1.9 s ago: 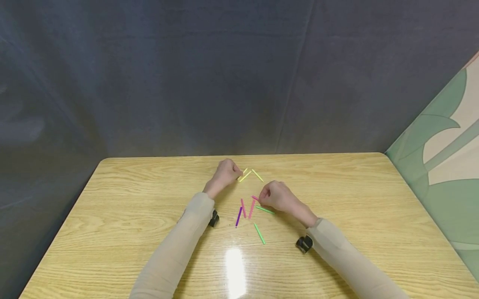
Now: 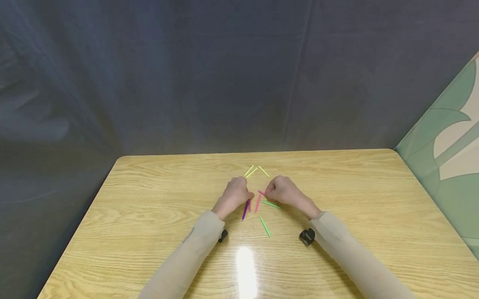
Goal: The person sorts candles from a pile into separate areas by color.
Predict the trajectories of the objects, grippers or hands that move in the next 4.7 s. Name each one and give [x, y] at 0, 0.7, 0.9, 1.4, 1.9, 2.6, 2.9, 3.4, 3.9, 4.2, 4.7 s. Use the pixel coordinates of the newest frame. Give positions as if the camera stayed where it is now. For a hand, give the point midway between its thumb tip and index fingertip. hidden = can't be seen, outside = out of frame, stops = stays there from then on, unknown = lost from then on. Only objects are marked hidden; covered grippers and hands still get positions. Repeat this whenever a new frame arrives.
pink candle: [249, 204] [247, 202] [246, 201] [239, 199] [234, 197] [229, 195] [227, 194] [224, 193] [220, 192] stops
pink candle: [263, 194] [263, 194] [263, 195] [263, 194] [263, 193] [261, 192] [258, 192] [249, 189] [247, 190] [247, 190] [240, 188]
left hand: [255, 195] [251, 196] [250, 196] [244, 195] [241, 193] [235, 190] [234, 189] [231, 188] [227, 186] stops
right hand: [274, 196] [274, 197] [274, 197] [274, 197] [273, 196] [270, 195] [268, 195] [257, 192] [255, 191] [254, 191] [248, 191]

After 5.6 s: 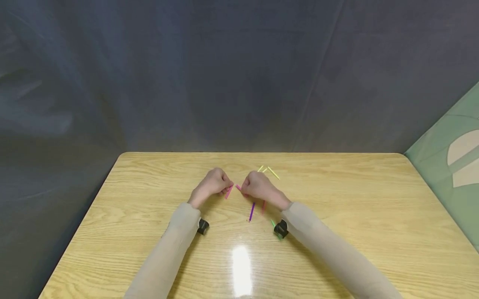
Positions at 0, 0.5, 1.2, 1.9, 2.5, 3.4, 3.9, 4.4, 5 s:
left hand: [236, 187] [236, 187] [236, 186] [235, 186] [238, 186] [255, 194] [268, 201] stops
right hand: [255, 192] [254, 190] [253, 189] [255, 191] [264, 190] [274, 193] [281, 196] [283, 198] [286, 201]

